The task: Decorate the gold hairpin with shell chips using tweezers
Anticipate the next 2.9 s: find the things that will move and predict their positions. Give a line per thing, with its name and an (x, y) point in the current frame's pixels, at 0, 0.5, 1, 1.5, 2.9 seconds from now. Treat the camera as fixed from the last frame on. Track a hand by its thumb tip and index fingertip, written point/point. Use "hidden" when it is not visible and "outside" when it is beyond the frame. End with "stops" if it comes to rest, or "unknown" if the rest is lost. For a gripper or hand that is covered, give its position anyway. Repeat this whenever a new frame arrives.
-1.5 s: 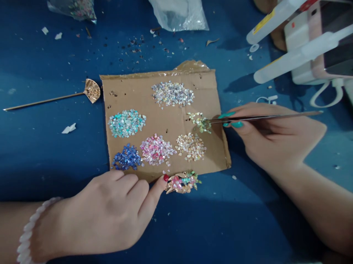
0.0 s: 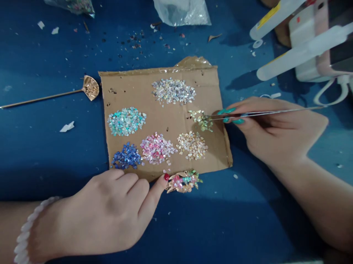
long metal tweezers: (265, 113) (265, 111) (275, 115) (259, 176) (253, 177)
left hand: (146, 195)/(166, 180) (146, 196)/(167, 180) (146, 196)/(166, 181) (147, 197)/(165, 182) (147, 202)/(166, 182)
right hand: (227, 118)/(225, 113) (227, 117)/(223, 113) (228, 121)/(231, 116) (222, 171)/(217, 168) (221, 177)/(213, 178)

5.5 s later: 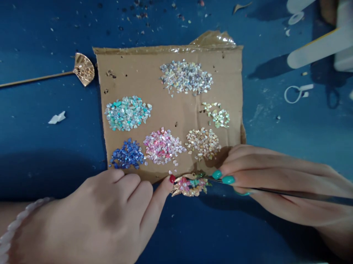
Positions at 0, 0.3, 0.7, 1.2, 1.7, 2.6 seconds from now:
long metal tweezers: hidden (280, 192) (294, 167) (309, 153) (296, 156) (266, 165)
left hand: (145, 209)/(170, 186) (146, 208)/(171, 186) (147, 205)/(169, 184) (145, 190)/(170, 181) (154, 192)/(167, 173) (157, 198)/(168, 177)

